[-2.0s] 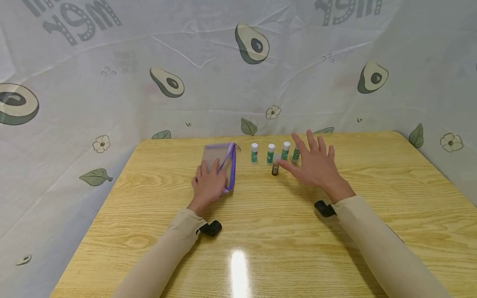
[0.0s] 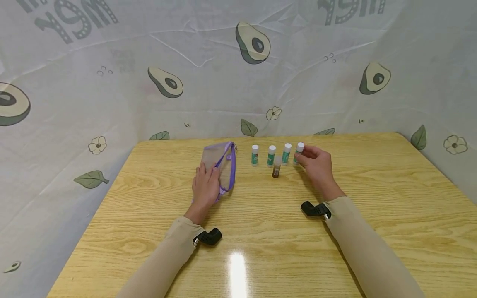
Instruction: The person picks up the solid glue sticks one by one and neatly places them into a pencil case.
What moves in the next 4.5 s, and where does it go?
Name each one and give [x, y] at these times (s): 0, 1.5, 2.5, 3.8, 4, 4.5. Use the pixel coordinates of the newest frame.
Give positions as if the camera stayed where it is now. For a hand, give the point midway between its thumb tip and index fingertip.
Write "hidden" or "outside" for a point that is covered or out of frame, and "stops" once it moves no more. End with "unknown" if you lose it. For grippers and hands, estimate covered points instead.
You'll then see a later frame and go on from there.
green glue stick with white cap: [298, 153] [301, 143] [295, 120] [283, 118] [280, 119] [262, 118]
right hand: [302, 150] [304, 141] [298, 118] [286, 116] [283, 117] [266, 114]

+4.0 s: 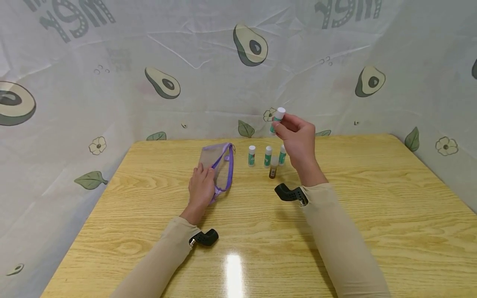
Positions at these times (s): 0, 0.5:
green glue stick with white cap: [277, 121] [259, 119]
right hand: [280, 118] [263, 116]

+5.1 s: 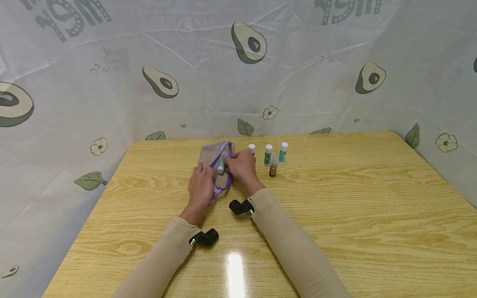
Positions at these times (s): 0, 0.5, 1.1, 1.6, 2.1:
right hand: [230, 160] [231, 159] [229, 145] [224, 130] [226, 129]

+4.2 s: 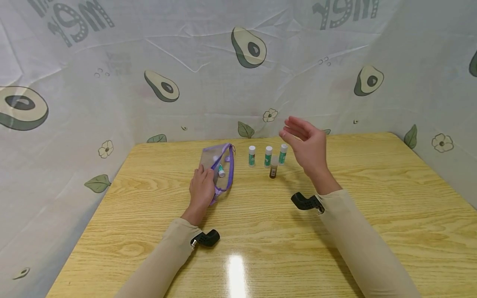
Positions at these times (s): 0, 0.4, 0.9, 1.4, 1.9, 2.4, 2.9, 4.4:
small brown stick with translucent cap: [274, 169] [274, 169] [274, 169] [274, 169] [274, 167] [274, 167] [274, 165] [275, 145]
right hand: [289, 125] [283, 136] [280, 147] [276, 156] [276, 162] [276, 164] [276, 161] [278, 139]

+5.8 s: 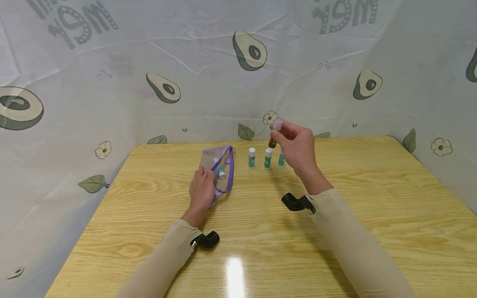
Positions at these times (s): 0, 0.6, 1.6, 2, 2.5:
small brown stick with translucent cap: [275, 133] [266, 134] [236, 132] [226, 129] [217, 126]
right hand: [278, 126] [268, 127] [238, 125] [227, 121] [219, 119]

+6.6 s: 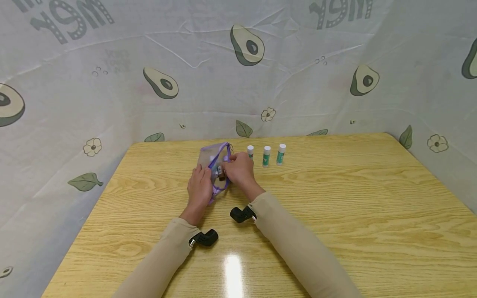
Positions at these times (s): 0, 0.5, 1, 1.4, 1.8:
right hand: [231, 160] [231, 157] [228, 142] [227, 134] [228, 133]

